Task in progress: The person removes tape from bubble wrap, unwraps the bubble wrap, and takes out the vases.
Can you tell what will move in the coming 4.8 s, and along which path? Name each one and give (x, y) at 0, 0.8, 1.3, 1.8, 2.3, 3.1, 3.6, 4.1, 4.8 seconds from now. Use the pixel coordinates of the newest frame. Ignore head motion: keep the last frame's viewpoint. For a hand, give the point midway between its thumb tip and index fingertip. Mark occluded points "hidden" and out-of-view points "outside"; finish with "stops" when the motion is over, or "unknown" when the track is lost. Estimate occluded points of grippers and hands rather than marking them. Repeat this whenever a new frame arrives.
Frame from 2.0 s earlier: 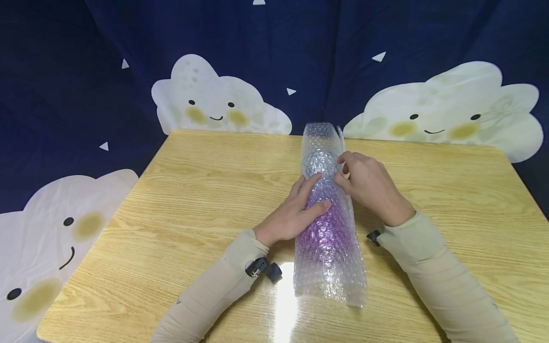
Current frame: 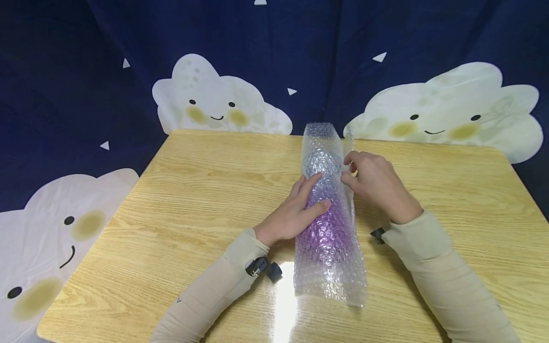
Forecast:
right hand: (349, 170) (351, 169) (349, 168) (348, 161) (346, 163) (333, 191) (335, 210) (339, 223) (347, 228)

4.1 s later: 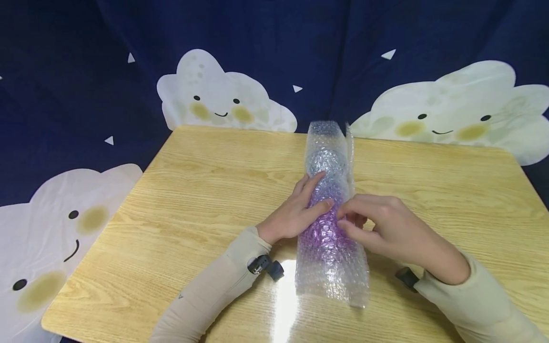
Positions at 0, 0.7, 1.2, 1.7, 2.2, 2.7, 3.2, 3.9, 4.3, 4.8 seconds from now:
right hand: (343, 223) (351, 229) (355, 233) (358, 233) (358, 235) stops

